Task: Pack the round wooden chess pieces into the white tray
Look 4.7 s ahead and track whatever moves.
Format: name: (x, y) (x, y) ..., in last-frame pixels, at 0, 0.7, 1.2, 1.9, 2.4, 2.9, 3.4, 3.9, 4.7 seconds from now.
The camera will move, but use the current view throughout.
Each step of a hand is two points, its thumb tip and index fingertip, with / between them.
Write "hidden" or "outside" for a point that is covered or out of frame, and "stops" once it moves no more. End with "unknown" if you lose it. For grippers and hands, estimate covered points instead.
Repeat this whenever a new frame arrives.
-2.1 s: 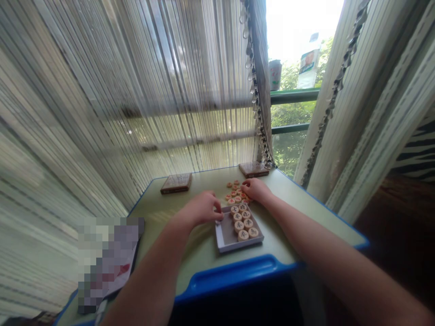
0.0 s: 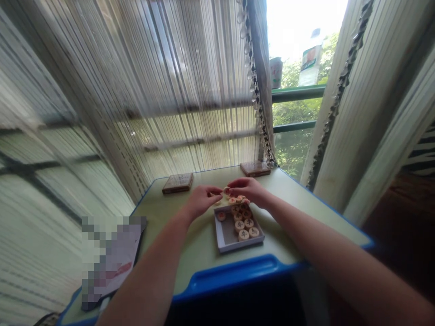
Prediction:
round wooden chess piece with red character: (222, 216) (224, 229) (225, 232) stops
round wooden chess piece with red character: hidden hidden hidden hidden (246, 193) (245, 195) (244, 195) (244, 195) (222, 212)
round wooden chess piece with red character: (226, 191) (213, 196) (213, 196) (213, 196) (213, 196) (213, 196) (213, 196) (213, 196) (210, 204)
left hand: (224, 198)/(224, 195) (227, 231)/(224, 227) (216, 195)/(215, 192) (217, 190)/(217, 192) (217, 191)/(217, 193) (216, 192)/(217, 193) (217, 191)/(217, 193) (213, 185)/(212, 180) (215, 197)/(213, 202)
right hand: (229, 191)/(228, 187) (250, 183)/(250, 183) (234, 193)/(233, 193) (244, 185)/(239, 184) (245, 191)/(245, 190) (243, 195)/(246, 195) (243, 196)/(244, 195) (243, 195)/(243, 193) (222, 216)/(224, 212)

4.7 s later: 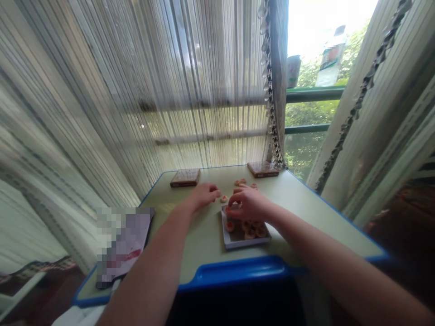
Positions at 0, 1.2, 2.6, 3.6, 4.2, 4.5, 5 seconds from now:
round wooden chess piece with red character: (217, 199) (215, 211) (218, 196) (226, 197) (228, 221) stops
left hand: (222, 193)/(219, 197) (224, 209)/(222, 213) (220, 197)/(221, 194) (228, 201)/(230, 192) (223, 205)/(221, 208) (223, 202)/(220, 205) (217, 193)/(217, 196)
right hand: (228, 212)/(230, 208) (224, 214)/(232, 213) (231, 198)/(232, 202) (228, 200)/(227, 195) (229, 226)/(228, 220) stops

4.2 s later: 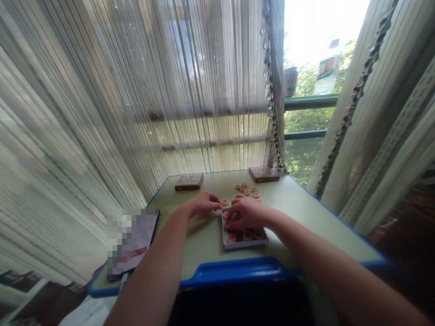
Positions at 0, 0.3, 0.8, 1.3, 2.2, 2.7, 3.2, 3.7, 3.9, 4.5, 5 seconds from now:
round wooden chess piece with red character: hidden hidden hidden hidden hidden hidden hidden (242, 195) (241, 196) (235, 192) (230, 194)
left hand: (223, 208)/(221, 210) (223, 205)/(221, 208) (218, 196)/(218, 199) (211, 191)/(211, 193) (212, 191)/(212, 193) (212, 191)/(212, 193) (224, 197)/(218, 199) (220, 184)/(218, 198) (221, 185)/(218, 198) (230, 191)/(227, 195) (232, 189)/(231, 194)
right hand: (228, 227)/(228, 222) (228, 227)/(229, 224) (228, 226)/(229, 224) (227, 217)/(228, 216) (226, 214)/(226, 214) (227, 219)/(226, 219) (255, 187)/(254, 185) (240, 193)/(241, 192) (240, 194)/(241, 193) (235, 192)/(236, 190) (233, 195)/(232, 190)

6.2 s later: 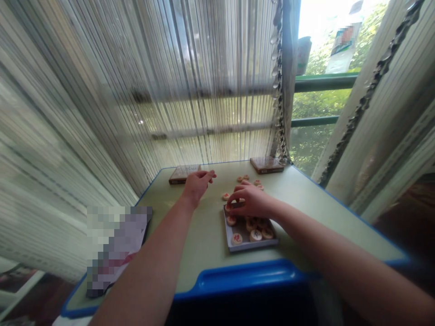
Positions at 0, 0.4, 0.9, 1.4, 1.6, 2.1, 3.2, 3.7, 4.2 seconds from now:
round wooden chess piece with red character: hidden hidden hidden hidden hidden (257, 183) (231, 214) (230, 215) (231, 217)
left hand: (215, 171)/(216, 176) (217, 174)/(217, 179) (221, 188)/(220, 191) (227, 188)/(224, 188) (234, 169)/(231, 173) (249, 185)/(249, 185) (221, 174)/(219, 178) (215, 183)/(215, 185) (215, 183)/(214, 187)
right hand: (229, 212)/(229, 207) (230, 211)/(228, 205) (267, 180)/(265, 181) (262, 177)/(258, 176) (261, 175)/(259, 175) (258, 180)/(257, 180) (232, 217)/(228, 213) (230, 221)/(229, 216) (238, 233)/(236, 233)

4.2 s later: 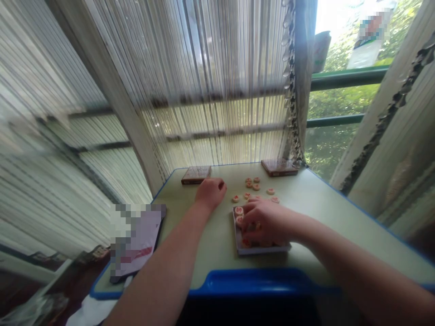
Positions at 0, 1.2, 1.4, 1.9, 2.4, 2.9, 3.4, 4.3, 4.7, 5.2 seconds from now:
round wooden chess piece with red character: (245, 242) (243, 230) stops
round wooden chess piece with red character: (236, 197) (236, 197) (236, 197) (236, 197) (236, 197) (235, 195) (235, 196) (241, 191) (242, 194) (242, 212)
left hand: (225, 185)/(224, 188) (227, 184)/(225, 187) (227, 184)/(225, 187) (227, 185)/(226, 187) (229, 188)/(229, 190) (238, 192)/(235, 195) (235, 198)/(239, 194) (241, 197)/(245, 190) (243, 200)/(250, 194) (232, 196)/(240, 183)
right hand: (247, 236)/(245, 235) (244, 229)/(242, 230) (243, 221)/(243, 216) (248, 223)/(251, 225) (262, 187)/(254, 185) (263, 184)/(258, 179) (260, 187)/(256, 184) (246, 196)/(241, 193) (245, 198)/(240, 193) (245, 216)/(243, 209)

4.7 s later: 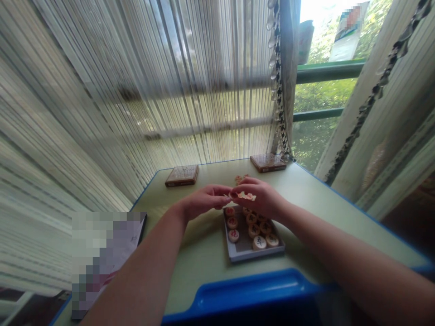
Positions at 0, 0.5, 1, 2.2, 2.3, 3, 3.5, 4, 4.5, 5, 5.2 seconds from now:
round wooden chess piece with red character: (232, 195) (233, 215) (232, 231) stops
left hand: (234, 202)/(241, 194) (221, 198)/(229, 184) (214, 194)/(219, 187) (216, 196)/(221, 190) (216, 196)/(221, 190) (229, 195)/(227, 198) (243, 199)/(243, 201) (238, 194)/(237, 198) (236, 197)/(235, 202) (221, 197)/(234, 197) (217, 195)/(230, 192)
right hand: (235, 200)/(230, 194) (236, 220)/(234, 211) (236, 241)/(234, 234) (236, 236)/(235, 231) (236, 231)/(235, 226) (260, 185)/(254, 184) (253, 185)/(246, 182) (258, 183)/(254, 182) (269, 191)/(263, 189) (257, 192)/(246, 196) (254, 186)/(246, 187)

